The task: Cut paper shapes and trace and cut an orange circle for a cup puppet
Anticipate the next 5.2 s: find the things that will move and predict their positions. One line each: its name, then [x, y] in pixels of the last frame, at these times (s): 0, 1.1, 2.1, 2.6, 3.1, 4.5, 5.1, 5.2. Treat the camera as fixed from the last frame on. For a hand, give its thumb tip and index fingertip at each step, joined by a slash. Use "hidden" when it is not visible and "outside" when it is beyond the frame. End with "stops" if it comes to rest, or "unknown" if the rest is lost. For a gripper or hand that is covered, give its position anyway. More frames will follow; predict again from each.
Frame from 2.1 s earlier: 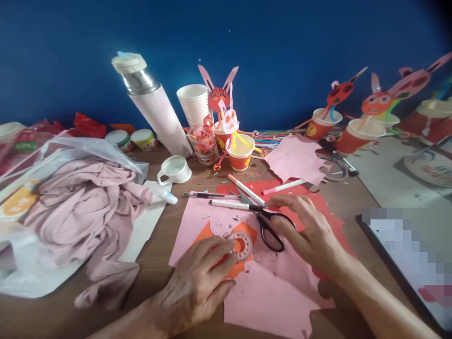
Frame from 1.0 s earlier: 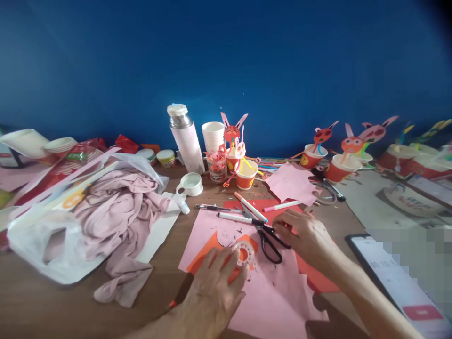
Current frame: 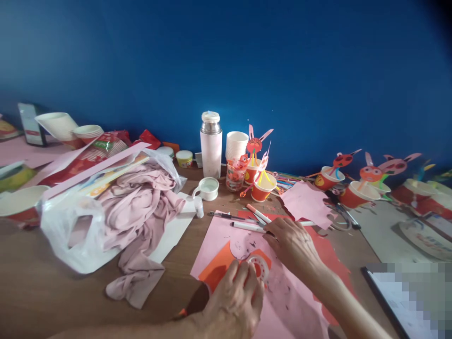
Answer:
clear pen with black grip: [232, 217] [232, 217] [252, 220] [267, 233] [280, 248] [294, 243] [288, 239] [283, 236]
clear and black pen cap: [215, 214] [215, 214] [234, 209] [244, 218] [249, 240] [223, 222] stops
left hand: [260, 307]/[260, 280] [261, 299]/[261, 280] [262, 304]/[267, 281] [264, 288]/[263, 287] [247, 242]/[246, 246] outside/[266, 285] [257, 293]/[265, 279] [257, 294]/[265, 279]
right hand: [269, 233]/[267, 233] [258, 219]/[253, 218] [262, 226]/[261, 235] [282, 240]/[278, 251] [297, 249]/[287, 247] [297, 240]/[290, 243] [286, 242]/[281, 244] [281, 241]/[277, 243]

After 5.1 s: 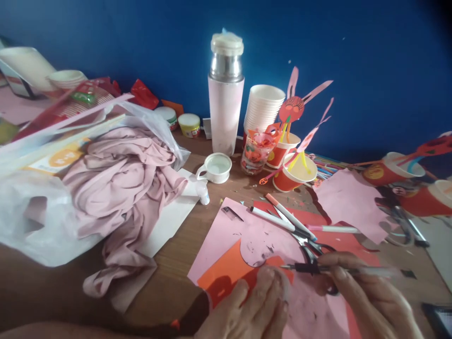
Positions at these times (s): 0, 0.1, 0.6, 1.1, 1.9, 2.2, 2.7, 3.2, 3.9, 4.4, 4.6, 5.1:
small white tape roll: [275, 282] [275, 283] [275, 284] [274, 284] [272, 283] [277, 286] [280, 290] [278, 289] [279, 291] [284, 297] [283, 296] [282, 292]
clear pen with black grip: [339, 270] [332, 265] [285, 235] [283, 231] [328, 267] [346, 309] outside outside outside outside outside outside
left hand: [271, 318]/[283, 299] [270, 315]/[284, 297] [269, 314]/[286, 301] [273, 314]/[281, 300] outside/[286, 301] outside/[291, 304] outside/[296, 308] outside/[291, 303] [272, 338]/[289, 306] [273, 316]/[294, 304] [270, 315]/[295, 306] [268, 312]/[290, 306]
right hand: [329, 267]/[318, 265] [320, 264]/[311, 262] [276, 237]/[278, 251] [275, 233]/[281, 252] [312, 260]/[311, 281] [329, 300]/[321, 304] outside outside outside outside outside outside

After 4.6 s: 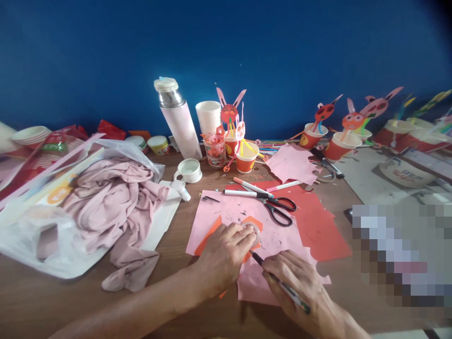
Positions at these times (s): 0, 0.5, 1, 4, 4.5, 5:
clear pen with black grip: [279, 281] [267, 279] [280, 282] [229, 200] [228, 212] [242, 191]
right hand: [272, 269]/[263, 275] [260, 268]/[249, 273] [270, 271]/[263, 277] [226, 203]/[233, 209] [226, 216]/[234, 223] [234, 194]/[241, 204]

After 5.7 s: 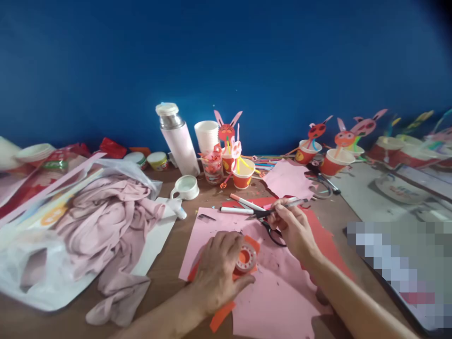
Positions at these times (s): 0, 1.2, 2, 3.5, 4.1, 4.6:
small white tape roll: [245, 258] [175, 248] hidden [172, 244] stops
clear pen with black grip: [282, 208] [271, 211] [261, 221] [252, 232] [213, 197] [212, 211]
clear and black pen cap: [207, 217] [207, 217] [209, 214] [225, 237] [206, 213] hidden
orange paper sheet: [225, 282] [225, 282] [225, 282] [225, 282] [225, 282] [224, 271]
left hand: [251, 273]/[249, 243] [174, 254]/[178, 229] [200, 222]/[209, 225] [225, 243]/[230, 243] [202, 221]/[208, 222] [199, 221]/[204, 228]
right hand: [276, 205]/[275, 210] [276, 204]/[270, 209] [266, 214]/[262, 220] [255, 228]/[253, 232] [253, 225]/[251, 229] [252, 252]/[239, 240]

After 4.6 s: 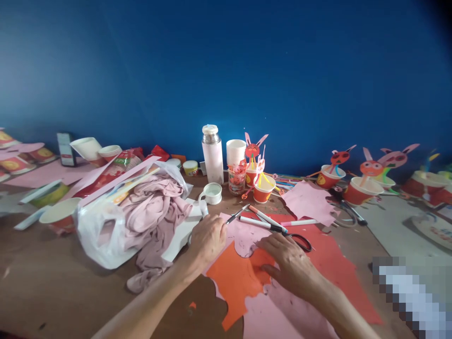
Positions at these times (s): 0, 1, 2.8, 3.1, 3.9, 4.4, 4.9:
clear pen with black grip: [234, 217] hidden [215, 219] stops
orange paper sheet: [237, 278] [261, 226] [218, 215] [218, 216] [222, 206] [234, 214] [236, 216]
black-handled scissors: [287, 236] [287, 236] [284, 239] [289, 243] [277, 248] [268, 251] [268, 250]
right hand: [267, 263]/[255, 249] [280, 235]/[285, 242] [295, 248]/[286, 235] [302, 249]/[289, 243] unknown

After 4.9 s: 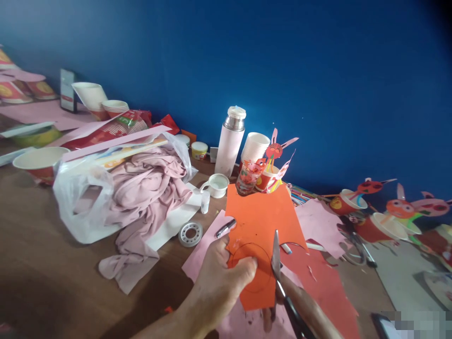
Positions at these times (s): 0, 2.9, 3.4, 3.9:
right hand: [268, 280]/[263, 311] outside/[257, 297] outside/[263, 290] unknown

